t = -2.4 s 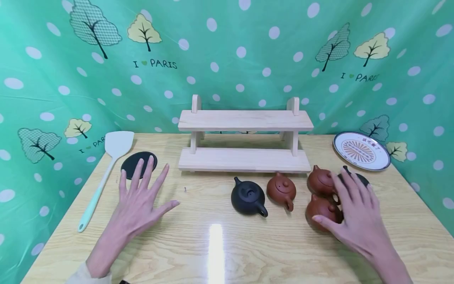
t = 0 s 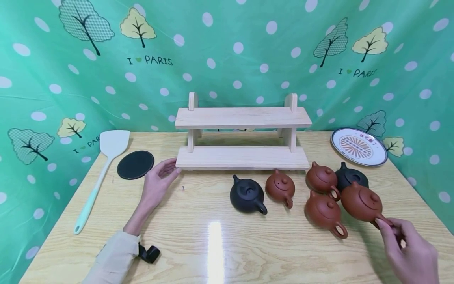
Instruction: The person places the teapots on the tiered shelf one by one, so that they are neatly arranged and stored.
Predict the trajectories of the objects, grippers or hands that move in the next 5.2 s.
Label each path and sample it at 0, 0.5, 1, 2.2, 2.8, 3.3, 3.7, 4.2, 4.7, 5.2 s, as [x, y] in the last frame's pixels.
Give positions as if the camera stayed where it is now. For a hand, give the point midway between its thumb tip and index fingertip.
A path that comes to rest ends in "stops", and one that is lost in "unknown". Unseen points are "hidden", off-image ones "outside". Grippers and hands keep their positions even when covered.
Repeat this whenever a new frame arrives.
reddish-brown clay teapot: [362, 203] [348, 190] [332, 184] [304, 163] [291, 157] [284, 152] [280, 148] [279, 147] [271, 145] [259, 140]
right hand: [384, 225] [371, 210] [354, 203] [323, 175] [311, 168] [303, 163] [299, 159] [297, 157] [288, 153] [276, 148]

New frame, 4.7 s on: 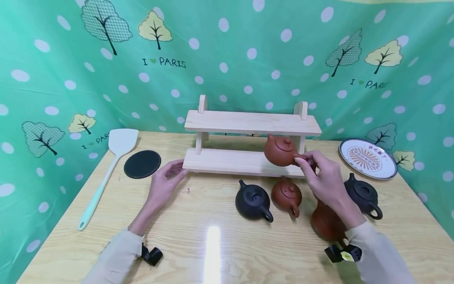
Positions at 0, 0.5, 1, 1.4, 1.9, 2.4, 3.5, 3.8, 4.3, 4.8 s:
reddish-brown clay teapot: [280, 151] [269, 145] [259, 135] [250, 128] [242, 123] [235, 119] [229, 116] stops
right hand: [297, 161] [285, 155] [274, 143] [264, 135] [254, 129] [245, 123] [243, 122] [254, 131] [268, 163] [268, 192]

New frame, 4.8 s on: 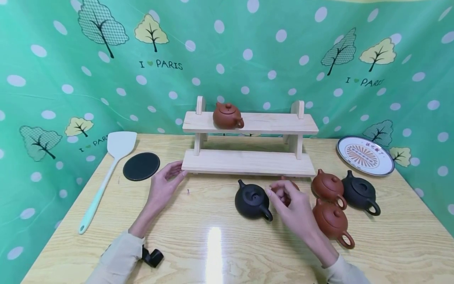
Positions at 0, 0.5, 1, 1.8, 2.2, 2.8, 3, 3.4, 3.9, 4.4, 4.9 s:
black clay teapot: [252, 200] [252, 200] [252, 200] [252, 201] [253, 200] [253, 200] [252, 199] [254, 191] [260, 177] [263, 162] [266, 148]
right hand: [267, 191] [267, 207] [264, 216] [262, 219] [265, 217] [268, 214] [268, 213] [271, 206] [278, 192] [280, 175] [283, 160]

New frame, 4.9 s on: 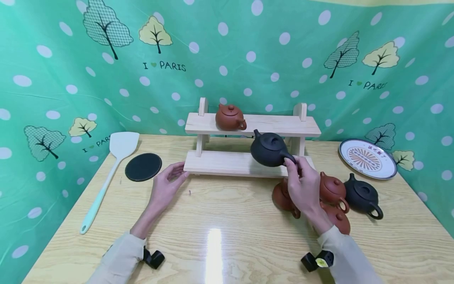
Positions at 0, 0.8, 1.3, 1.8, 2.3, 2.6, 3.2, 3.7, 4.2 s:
black clay teapot: [269, 150] [269, 134] [268, 126] [265, 123] [262, 120] stops
right hand: [285, 162] [283, 145] [282, 136] [278, 132] [272, 129] [270, 128] [278, 129] [294, 146] [302, 167]

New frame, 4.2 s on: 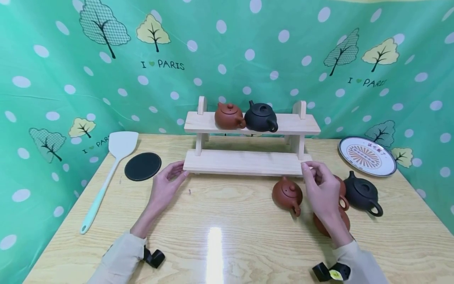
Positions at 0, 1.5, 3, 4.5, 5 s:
reddish-brown clay teapot: [287, 194] [287, 194] [287, 194] [288, 174] [291, 161]
right hand: [302, 165] [297, 208] [292, 211] [296, 194] [299, 179]

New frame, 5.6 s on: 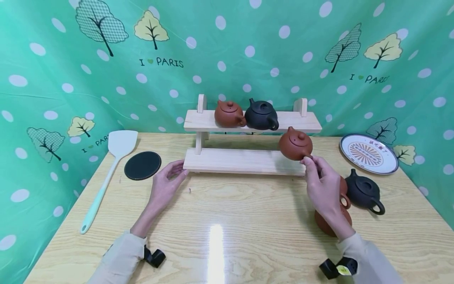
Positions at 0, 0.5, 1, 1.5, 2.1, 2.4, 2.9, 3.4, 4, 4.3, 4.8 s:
reddish-brown clay teapot: [296, 145] [298, 134] [299, 125] [295, 119] [293, 116] stops
right hand: [303, 161] [305, 149] [306, 137] [303, 130] [301, 124] [300, 123] [308, 126] [321, 146] [339, 175] [349, 189] [357, 212]

